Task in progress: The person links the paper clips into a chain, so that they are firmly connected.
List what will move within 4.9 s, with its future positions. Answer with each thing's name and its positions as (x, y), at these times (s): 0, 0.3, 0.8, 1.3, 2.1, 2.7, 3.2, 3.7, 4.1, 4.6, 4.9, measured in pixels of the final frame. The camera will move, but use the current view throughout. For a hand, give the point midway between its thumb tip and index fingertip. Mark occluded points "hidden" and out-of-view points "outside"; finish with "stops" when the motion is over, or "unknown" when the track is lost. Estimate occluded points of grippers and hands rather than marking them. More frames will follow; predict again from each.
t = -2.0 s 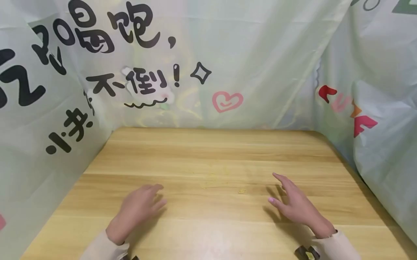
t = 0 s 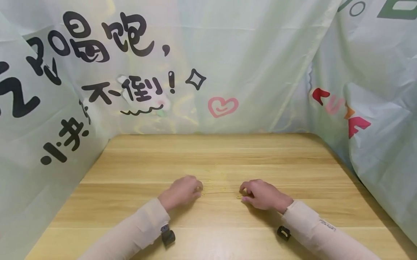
yellow paper clip: (203, 188) hidden hidden hidden hidden (203, 189) (203, 185) (205, 181) (206, 178) stops
left hand: (204, 194) (206, 194) (207, 197) (206, 196) (201, 197) (204, 190) (203, 186) (209, 182) (209, 177) stops
right hand: (245, 197) (245, 198) (247, 200) (249, 201) (253, 202) (246, 200) (247, 201) (245, 201) (247, 200) (244, 200) (242, 203)

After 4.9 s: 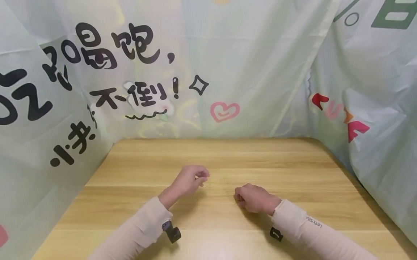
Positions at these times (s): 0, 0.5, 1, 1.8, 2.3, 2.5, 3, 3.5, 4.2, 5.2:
yellow paper clip: (236, 199) (236, 200) (235, 200) (234, 198) (232, 190) (231, 187) (228, 180) (226, 176) (221, 175) (217, 178)
right hand: (244, 205) (245, 204) (246, 203) (241, 199) (237, 190) (237, 188) (233, 183) (230, 179) (226, 177) (221, 180)

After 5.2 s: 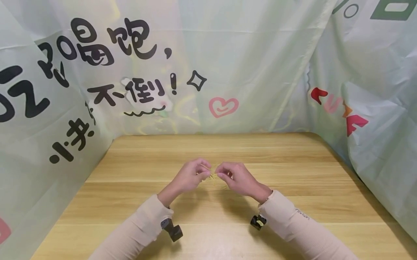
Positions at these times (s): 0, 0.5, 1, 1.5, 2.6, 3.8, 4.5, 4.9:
yellow paper clip: (211, 175) (212, 175) (211, 177) (211, 175) (212, 179) (211, 181) (195, 187) (193, 189)
left hand: (214, 172) (216, 173) (215, 170) (215, 172) (217, 179) (213, 185) (200, 192) (197, 194)
right hand: (220, 176) (220, 175) (219, 174) (219, 175) (218, 172) (227, 168) (229, 179) (227, 187)

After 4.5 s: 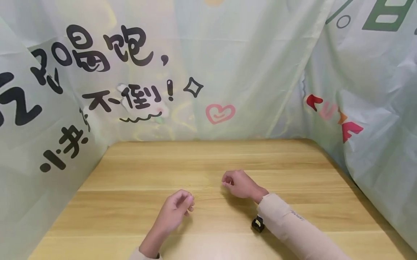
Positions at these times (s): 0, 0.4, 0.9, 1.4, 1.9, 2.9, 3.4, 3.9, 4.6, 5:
yellow paper clip: hidden hidden hidden hidden (215, 185) (213, 177) stops
right hand: (226, 185) (224, 194) (225, 197) (226, 195) (222, 185) (218, 180) (218, 177) (216, 174) (215, 177) (216, 173)

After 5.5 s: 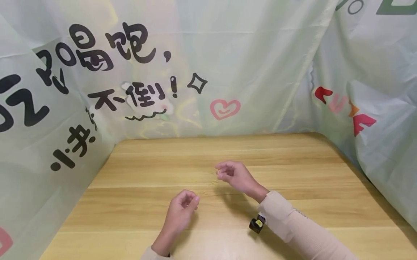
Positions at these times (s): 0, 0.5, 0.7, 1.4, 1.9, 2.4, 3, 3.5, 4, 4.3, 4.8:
yellow paper clip: (218, 172) (216, 175) (215, 176) (211, 183) (209, 188) (205, 189) (202, 192) stops
right hand: (220, 173) (216, 178) (214, 180) (214, 183) (210, 184) (206, 187) (204, 190) (204, 190) (204, 191) stops

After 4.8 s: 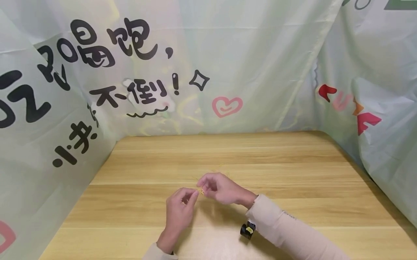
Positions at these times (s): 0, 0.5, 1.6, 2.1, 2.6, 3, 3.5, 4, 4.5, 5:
right hand: (204, 192) (207, 181) (201, 187) (208, 180) (217, 171) (224, 171) (233, 178) (237, 180) stops

